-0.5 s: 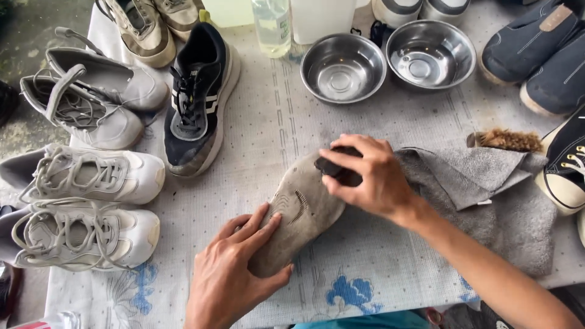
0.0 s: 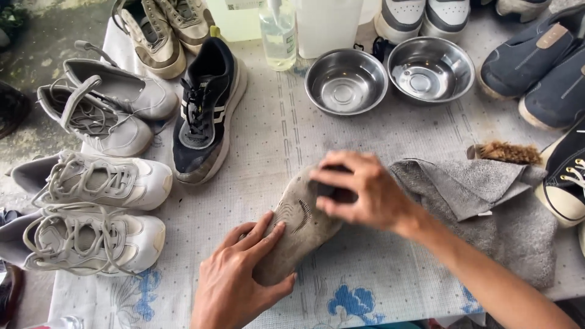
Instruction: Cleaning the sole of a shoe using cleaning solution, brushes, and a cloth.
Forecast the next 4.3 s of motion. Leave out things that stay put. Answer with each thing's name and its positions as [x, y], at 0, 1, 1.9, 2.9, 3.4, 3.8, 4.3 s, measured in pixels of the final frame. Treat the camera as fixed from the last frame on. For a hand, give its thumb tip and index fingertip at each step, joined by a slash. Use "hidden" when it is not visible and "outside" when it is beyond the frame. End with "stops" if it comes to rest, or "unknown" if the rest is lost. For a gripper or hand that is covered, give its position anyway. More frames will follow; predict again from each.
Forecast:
upturned shoe with dirty gray sole: [291, 233] [294, 230] [288, 229] [274, 223] [273, 206] [276, 217] [273, 220]
small black scrub brush: [334, 186] [346, 172] [357, 178] [374, 189] [363, 187] [364, 192] [364, 229]
left hand: [295, 277]/[285, 222] [295, 277]/[286, 223] [287, 272]/[280, 218] [263, 268]/[282, 186] [289, 237]/[284, 181] [283, 250]/[284, 193] [283, 252]/[284, 196]
right hand: [319, 205]/[312, 174] [345, 204]/[331, 176] [360, 202]/[343, 176] [390, 214]/[354, 172] [370, 221]/[353, 188] [367, 227]/[350, 196] [366, 257]/[348, 229]

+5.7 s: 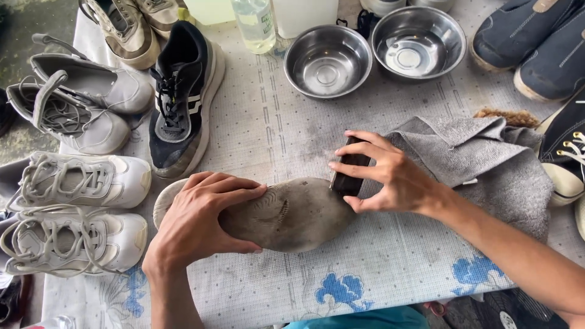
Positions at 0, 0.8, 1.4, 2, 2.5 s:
small black scrub brush: [350, 167] [349, 179] [348, 186] [352, 200] [346, 211]
right hand: [343, 204]/[331, 175] [353, 217]/[332, 188] [351, 221]/[329, 193] [352, 235]/[334, 209] [340, 245]/[330, 217]

